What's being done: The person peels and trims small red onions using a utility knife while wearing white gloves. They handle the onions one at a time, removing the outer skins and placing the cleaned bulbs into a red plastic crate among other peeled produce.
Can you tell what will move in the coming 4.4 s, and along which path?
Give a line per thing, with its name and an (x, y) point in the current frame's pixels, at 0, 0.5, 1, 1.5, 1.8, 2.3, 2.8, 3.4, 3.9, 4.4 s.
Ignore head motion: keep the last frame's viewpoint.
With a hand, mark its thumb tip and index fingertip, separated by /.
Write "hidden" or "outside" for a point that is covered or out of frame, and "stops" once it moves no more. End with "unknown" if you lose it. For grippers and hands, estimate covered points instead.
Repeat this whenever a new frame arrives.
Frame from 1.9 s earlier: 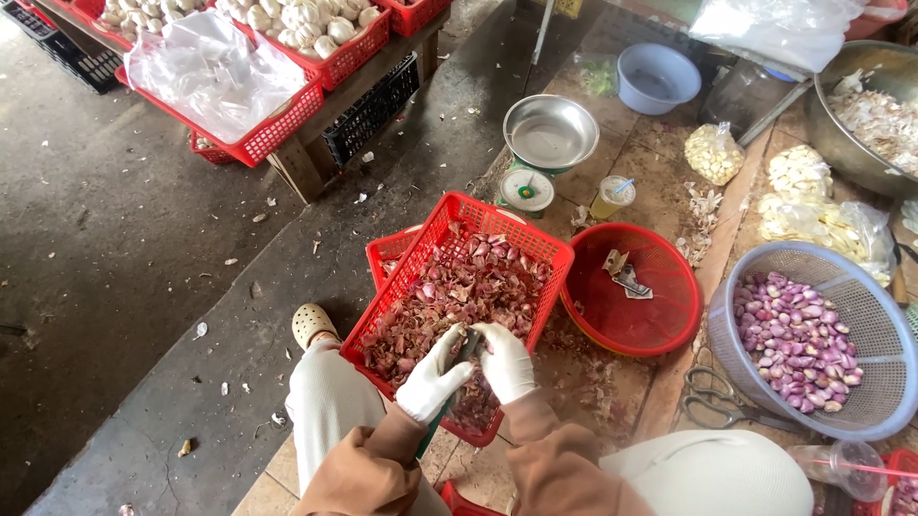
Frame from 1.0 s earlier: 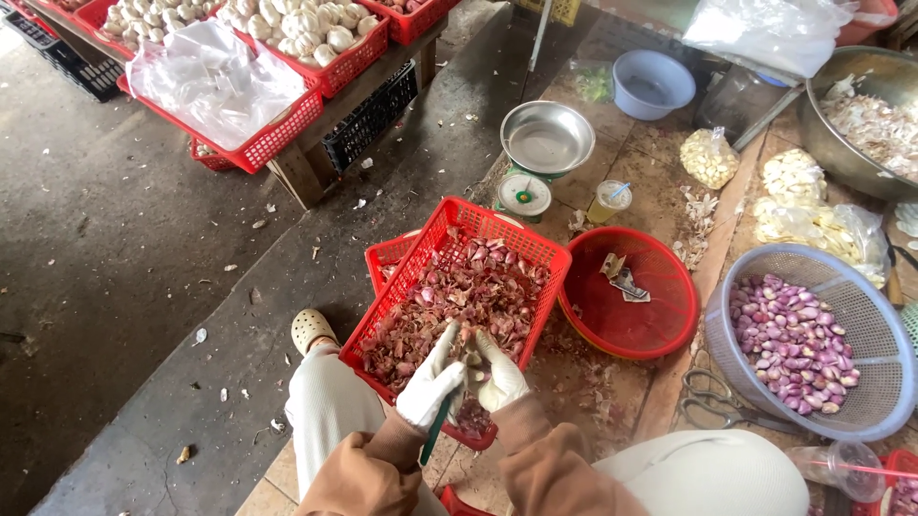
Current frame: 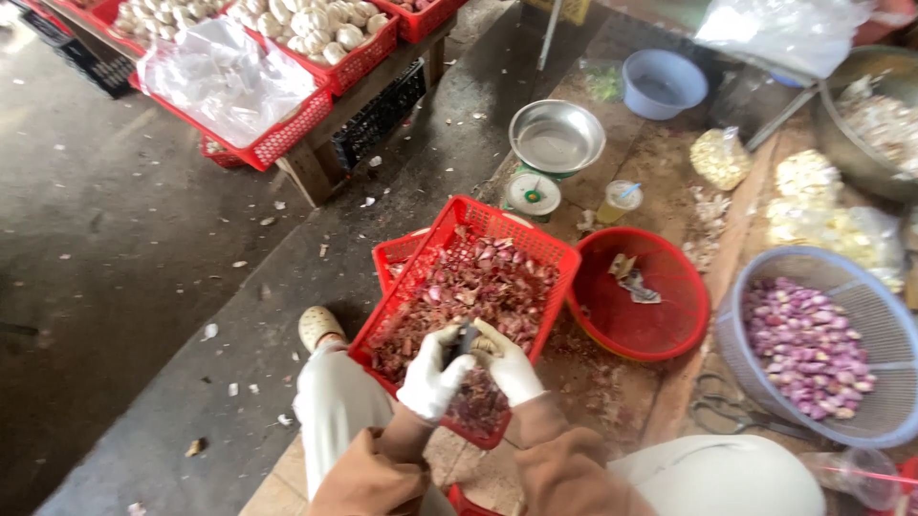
green-handled utility knife: (458, 353) (439, 401) (458, 399) (452, 399) (441, 395) (458, 402) (451, 393) (441, 328) stops
clear plastic bag of ginger: hidden hidden hidden hidden hidden hidden outside outside (211, 192) (547, 87)
small red onion: (468, 330) (467, 347) (479, 333) (472, 330) (481, 341) (483, 340) (469, 333) (500, 319) (498, 318) (497, 296)
left hand: (470, 356)/(456, 330) (458, 358)/(465, 339) (477, 365)/(468, 327) (462, 362)/(473, 327) (457, 361)/(465, 323) (476, 372)/(481, 332) (457, 355)/(461, 322) (264, 305)/(271, 290) (172, 177)/(189, 202) (512, 103)/(514, 60)
right hand: (472, 351)/(468, 334) (470, 349)/(462, 341) (481, 338)/(481, 326) (480, 335)/(471, 327) (487, 337)/(485, 334) (494, 336)/(489, 330) (477, 339)/(467, 327) (508, 325)/(506, 312) (506, 320)/(502, 309) (504, 302)/(499, 294)

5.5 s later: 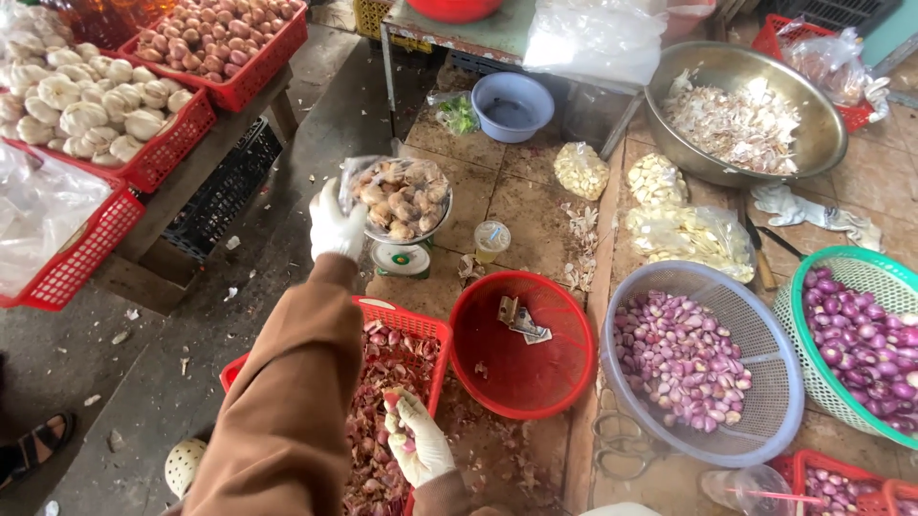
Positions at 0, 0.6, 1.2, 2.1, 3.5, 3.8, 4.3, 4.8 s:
green-handled utility knife: hidden (305, 431) (316, 489) outside hidden (361, 510) outside outside
small red onion: (392, 398) (392, 406) (365, 442) (377, 457) (368, 472) (373, 469) (357, 478) (551, 401)
left hand: (361, 208)/(338, 184) (305, 493)/(308, 452) (332, 493)/(317, 432) outside/(328, 466) outside/(332, 482) outside/(352, 479) outside/(323, 468) outside/(309, 470)
right hand: (399, 404)/(396, 395) (399, 414)/(400, 399) (372, 450)/(371, 426) (383, 462)/(377, 445) (372, 472)/(372, 462) (376, 466)/(376, 462) (361, 492)/(352, 462) (558, 411)/(571, 391)

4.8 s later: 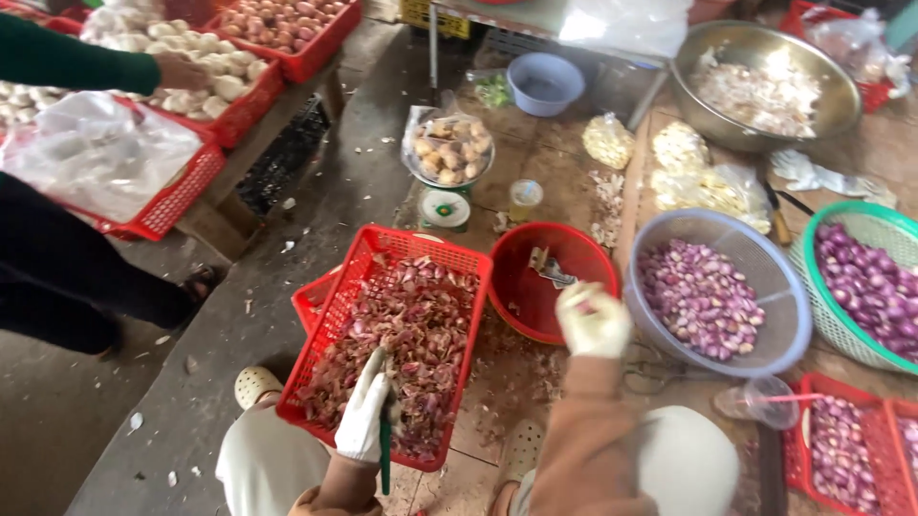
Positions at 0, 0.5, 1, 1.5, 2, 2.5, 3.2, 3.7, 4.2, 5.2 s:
green-handled utility knife: (386, 427) (377, 425) (370, 421) (375, 425) (383, 404) (384, 380) (386, 351) (389, 386) (387, 417) (398, 416)
clear plastic bag of ginger: (449, 148) (449, 148) (449, 148) (449, 148) (449, 148) (459, 137) (457, 119) (544, 252) (518, 297) (523, 276)
left hand: (384, 377)/(379, 349) (378, 378)/(369, 347) (365, 377)/(365, 360) (369, 379)/(368, 354) (386, 372)/(370, 351) unknown
right hand: (588, 308)/(600, 293) (468, 301)/(455, 307) (440, 302)/(431, 289) (395, 355)/(385, 344) (415, 252)/(414, 258) (401, 124)/(449, 98) (506, 17)/outside (549, 203)/(546, 194) (491, 259)/(491, 242) (425, 358)/(424, 344)

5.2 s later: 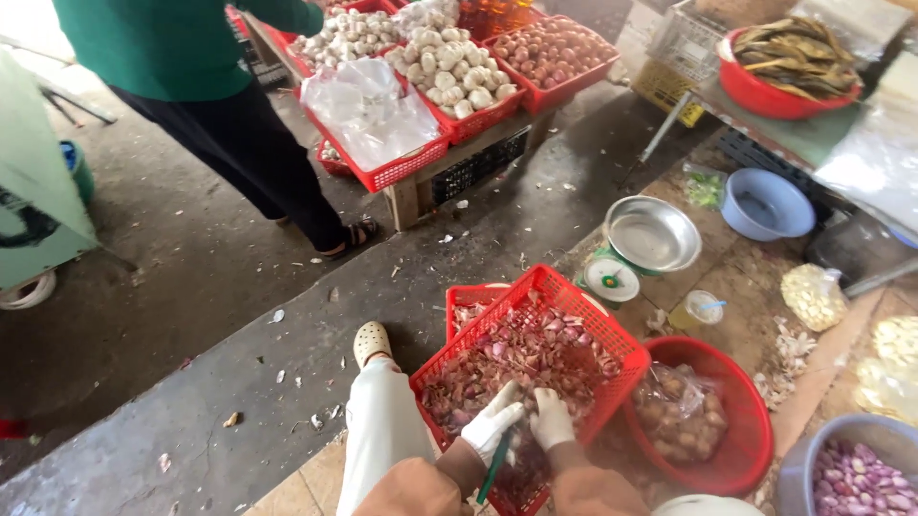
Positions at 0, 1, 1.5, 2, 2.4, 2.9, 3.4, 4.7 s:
green-handled utility knife: (498, 456) (498, 453) (512, 435) (494, 447) (512, 419) (510, 413) (460, 363) (384, 236)
steel scale pan: (653, 234) (653, 234) (653, 234) (653, 234) (656, 240) (589, 224) (472, 273) (370, 170)
small red onion: hidden (538, 396) (539, 401) (572, 360) hidden hidden hidden hidden
left hand: (522, 406)/(512, 383) (524, 418)/(528, 381) (531, 422)/(528, 392) (511, 406)/(518, 380) (519, 388)/(511, 380) (520, 389)/(503, 378) (441, 301)/(454, 315) (364, 206)/(367, 208)
right hand: (529, 411)/(533, 397) (547, 393)/(532, 393) (539, 402)/(523, 398) (580, 353)/(572, 352) (646, 270)/(662, 264) (599, 259)/(599, 251) (518, 290)/(511, 265) (523, 419)/(519, 410)

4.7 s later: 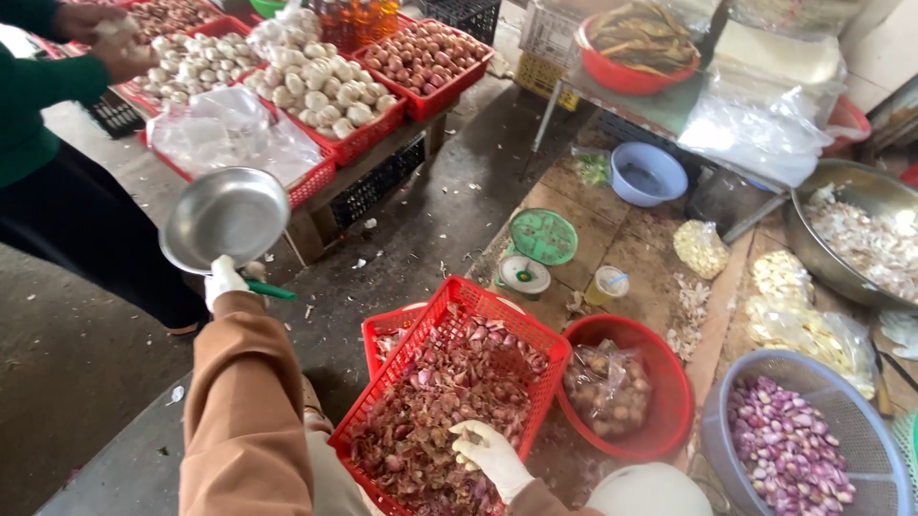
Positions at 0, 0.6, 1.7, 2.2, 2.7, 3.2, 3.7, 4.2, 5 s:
green-handled utility knife: (262, 288) (252, 286) (528, 294) (470, 369) (444, 432) (443, 416) (448, 400) (452, 383) hidden
steel scale pan: (225, 219) (221, 212) (547, 233) (546, 228) stops
handful of garlic bulbs: (121, 37) (121, 37) (539, 238) (537, 229) (537, 229) (537, 229) (537, 229) (537, 229) (530, 233)
single white garlic bulb: hidden hidden (576, 222) (570, 222) (570, 222) (570, 222) (564, 219) (564, 233) (522, 377)
left hand: (228, 260)/(234, 261) (217, 261)/(217, 261) (525, 254)/(504, 255) (507, 324)/(490, 309) (445, 441)/(445, 402) (446, 450)/(443, 423) unknown
right hand: (456, 442)/(451, 433) (461, 444)/(456, 434) (486, 451)/(482, 442) (481, 454)/(482, 444) (454, 465)/(455, 453) (495, 400)/(489, 404) (561, 236)/(562, 219) (562, 239)/(568, 248) (658, 410)/(659, 389)

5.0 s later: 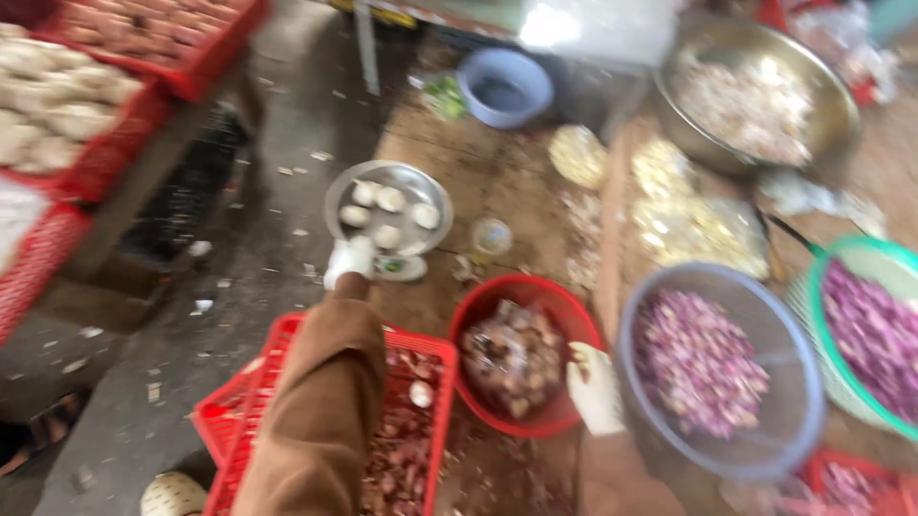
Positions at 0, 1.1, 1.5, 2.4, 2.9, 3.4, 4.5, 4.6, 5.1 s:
clear plastic bag of ginger: (512, 357) (536, 371) (533, 360) (418, 457) outside outside outside outside outside
steel scale pan: (387, 208) (546, 321) (391, 210) stops
handful of garlic bulbs: (384, 212) (548, 375) (540, 375) hidden hidden hidden hidden hidden hidden
left hand: (360, 241)/(353, 243) (483, 324)/(490, 296) (415, 251)/(384, 258) (423, 354)/(431, 351) outside outside outside/(337, 509) outside outside
right hand: (575, 367)/(571, 345) (597, 356)/(590, 358) (584, 384)/(580, 367) (422, 389)/(408, 386) (321, 486)/(334, 485) (327, 469)/(341, 470) (361, 484)/(375, 482) (363, 482)/(378, 483) (371, 468)/(358, 461)

